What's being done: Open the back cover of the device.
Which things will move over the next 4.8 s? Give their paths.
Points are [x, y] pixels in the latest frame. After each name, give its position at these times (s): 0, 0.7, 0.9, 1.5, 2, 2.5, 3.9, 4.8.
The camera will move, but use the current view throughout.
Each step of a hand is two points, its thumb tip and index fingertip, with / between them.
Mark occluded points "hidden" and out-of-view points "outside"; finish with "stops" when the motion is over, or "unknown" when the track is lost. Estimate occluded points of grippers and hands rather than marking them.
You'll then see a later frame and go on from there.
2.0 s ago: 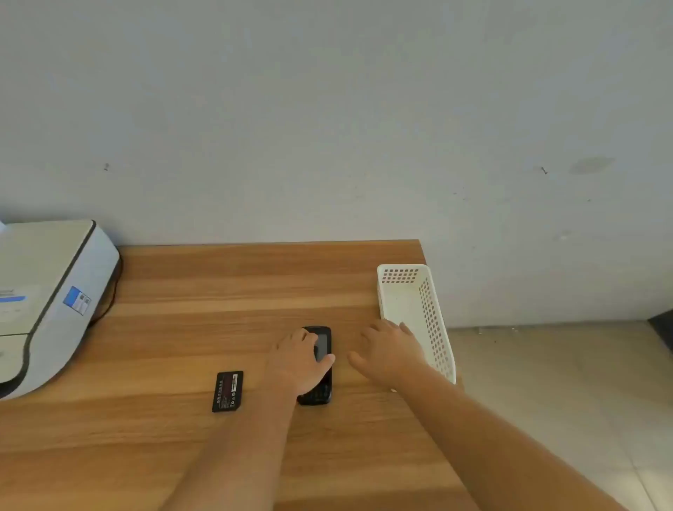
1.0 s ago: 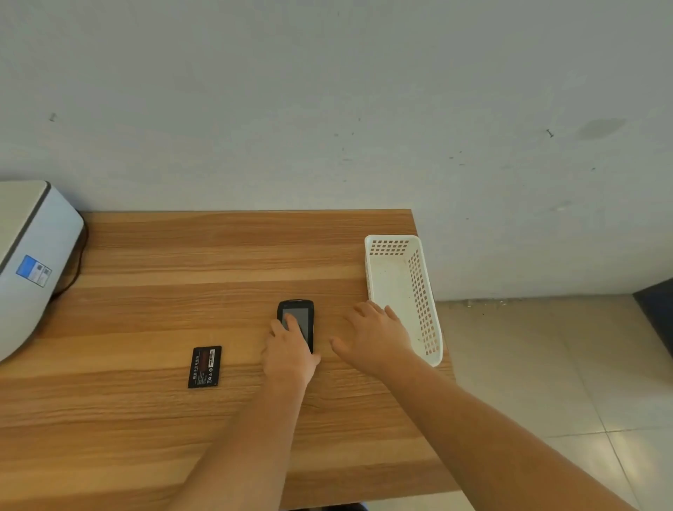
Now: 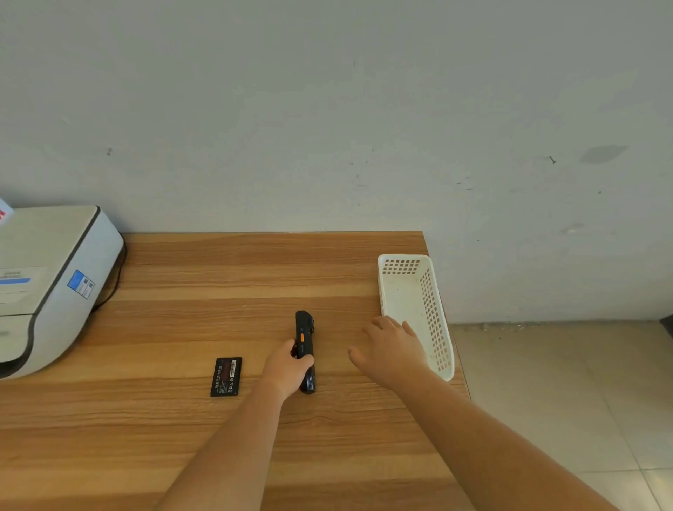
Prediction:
left hand: [311, 357]/[309, 347] [309, 362]/[292, 353] [309, 361]/[293, 354] [308, 361]/[292, 356] [284, 347]/[276, 337] [284, 362]/[279, 347] [292, 334]/[291, 335] [291, 333]/[292, 330]
right hand: [351, 345]/[363, 324] [351, 344]/[363, 325] [350, 342]/[361, 323] [339, 343]/[352, 323] [312, 348]/[325, 334] [304, 360]/[320, 346] [313, 333]/[314, 329] [312, 333]/[314, 331]

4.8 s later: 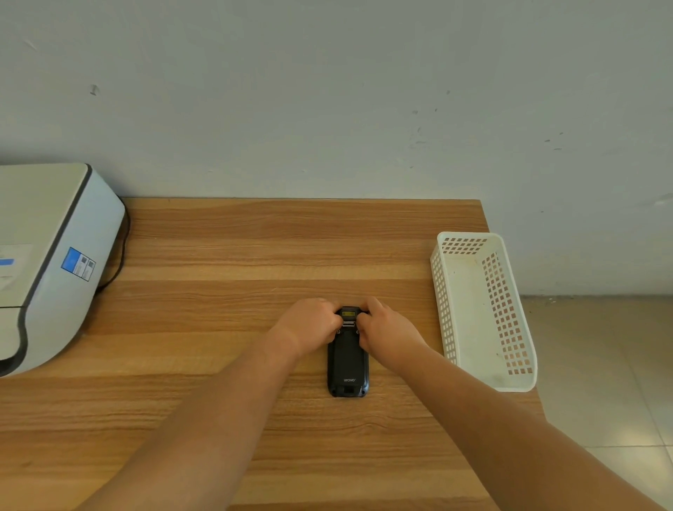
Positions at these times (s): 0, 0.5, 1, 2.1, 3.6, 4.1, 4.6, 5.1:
left hand: [334, 326]/[333, 321] [330, 326]/[333, 323] [332, 323]/[335, 323] [337, 322]/[332, 324] [339, 349]/[333, 308] [339, 349]/[334, 308] [343, 379]/[331, 322] [346, 391]/[328, 327]
right hand: [359, 327]/[360, 322] [360, 328]/[356, 320] [358, 326]/[354, 316] [360, 325]/[357, 320] [364, 336]/[360, 330] [363, 335]/[359, 328] [349, 345]/[352, 324] [342, 345]/[349, 324]

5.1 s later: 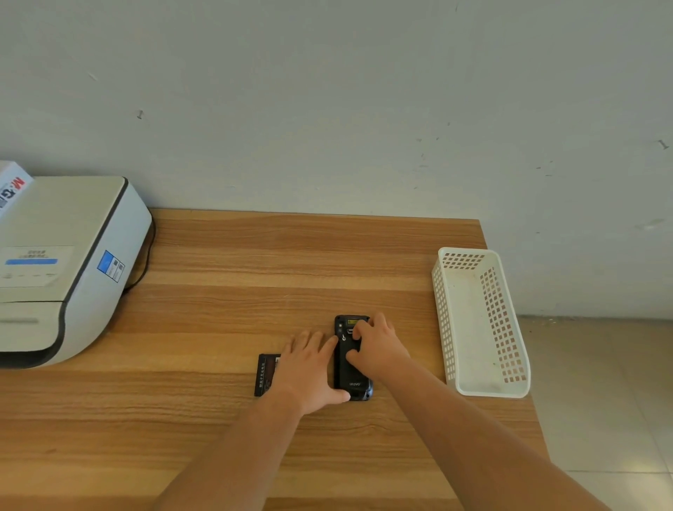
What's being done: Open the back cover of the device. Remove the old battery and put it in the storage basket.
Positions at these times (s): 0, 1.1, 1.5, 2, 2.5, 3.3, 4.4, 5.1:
black back cover: [353, 367] [349, 361] [351, 360] [400, 351] [405, 362] [411, 365] stops
left hand: [351, 391]/[335, 332] [310, 349]/[301, 346] [310, 352]/[300, 349] [315, 353]/[310, 352] [318, 360]/[317, 362] [317, 361]/[316, 363] [316, 366]/[314, 363] [309, 358]/[305, 360]
right hand: [349, 349]/[355, 330] [332, 363]/[355, 332] [334, 361]/[354, 329] [383, 351]/[403, 326] [392, 364]/[406, 338] [355, 370]/[352, 337] [355, 380]/[352, 344] [339, 367]/[362, 341]

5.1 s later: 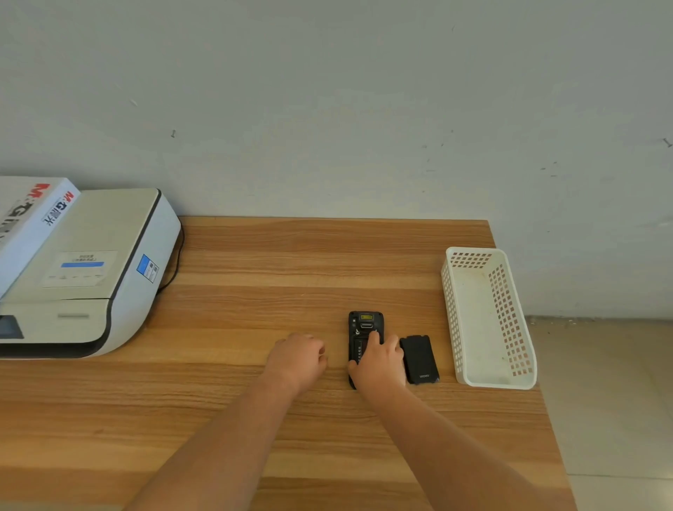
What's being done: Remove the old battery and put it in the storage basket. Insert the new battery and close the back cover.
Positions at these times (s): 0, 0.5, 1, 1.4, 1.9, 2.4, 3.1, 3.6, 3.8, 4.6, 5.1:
black labeled battery: [365, 354] [364, 351] [377, 342] [443, 309] [487, 316] [475, 326] [472, 334] stops
left hand: [325, 350]/[321, 353] [322, 349]/[316, 350] [325, 344]/[320, 344] [339, 334]/[335, 346] [344, 343]/[340, 356] [347, 348]/[341, 357] [350, 346]/[345, 354] [345, 329]/[342, 339] [333, 326]/[330, 338] [296, 353]/[292, 347] [285, 386]/[295, 338]
right hand: [353, 360]/[374, 336] [350, 360]/[373, 334] [361, 349]/[379, 323] [428, 313]/[450, 290] [469, 322]/[493, 298] [461, 331]/[480, 313] [462, 336]/[476, 318] [473, 297]/[485, 282] [444, 293]/[452, 274] [391, 348]/[394, 331] [394, 358]/[401, 339]

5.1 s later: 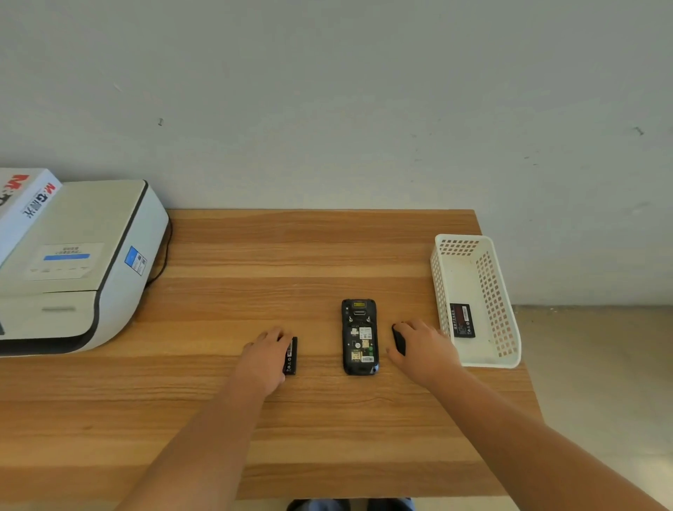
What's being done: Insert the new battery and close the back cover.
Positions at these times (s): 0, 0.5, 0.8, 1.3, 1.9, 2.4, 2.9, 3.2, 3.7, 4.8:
black back cover: [406, 343] [406, 343] [406, 343] [406, 343] [406, 343] [406, 343] [406, 343] [406, 343] hidden [408, 359]
black labeled battery: [285, 355] [297, 336] [333, 331] [361, 344] stops
left hand: [280, 374]/[288, 327] [297, 354]/[299, 312] [335, 347]/[340, 304] [363, 361]/[363, 328] [366, 357]/[363, 325] [354, 348]/[346, 327] [357, 351]/[338, 345] [359, 349]/[352, 327] [356, 345]/[351, 323] [344, 336]/[330, 346]
right hand: [388, 342]/[393, 323] [389, 341]/[393, 322] [392, 342]/[397, 323] [395, 344]/[398, 329] [395, 345]/[397, 330] [378, 348]/[384, 333] [371, 349]/[383, 337] [370, 345]/[374, 325] [381, 337]/[381, 313] [419, 345]/[407, 334]

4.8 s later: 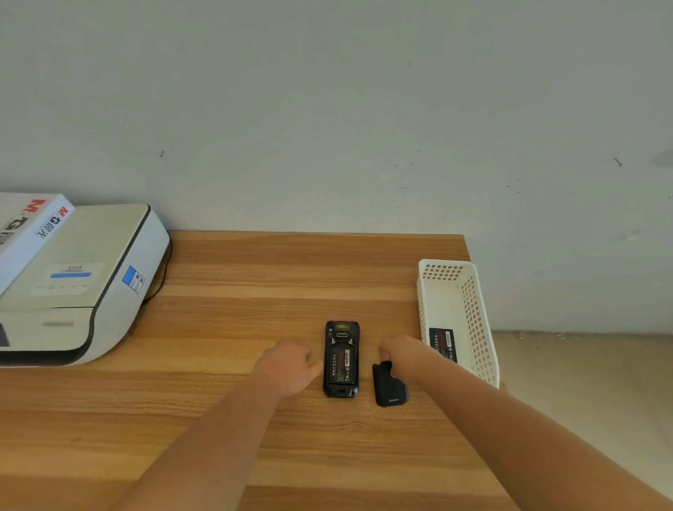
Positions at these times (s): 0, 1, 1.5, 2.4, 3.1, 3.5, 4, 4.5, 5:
black back cover: [389, 384] [342, 360] [340, 363] stops
left hand: [321, 358]/[308, 368] [304, 366]/[296, 376] [303, 369]/[298, 374] [320, 362]/[315, 364] [332, 342]/[326, 338] [335, 343]/[328, 337] [336, 363]/[325, 344] [333, 346]/[333, 329] [336, 346]/[340, 329]
right hand: [397, 370]/[387, 358] [346, 345]/[339, 336] [343, 347]/[338, 334] [353, 355]/[354, 331] [346, 346]/[358, 344] [346, 348]/[357, 345] [345, 370]/[357, 346] [350, 356]/[351, 333] [349, 352]/[345, 334]

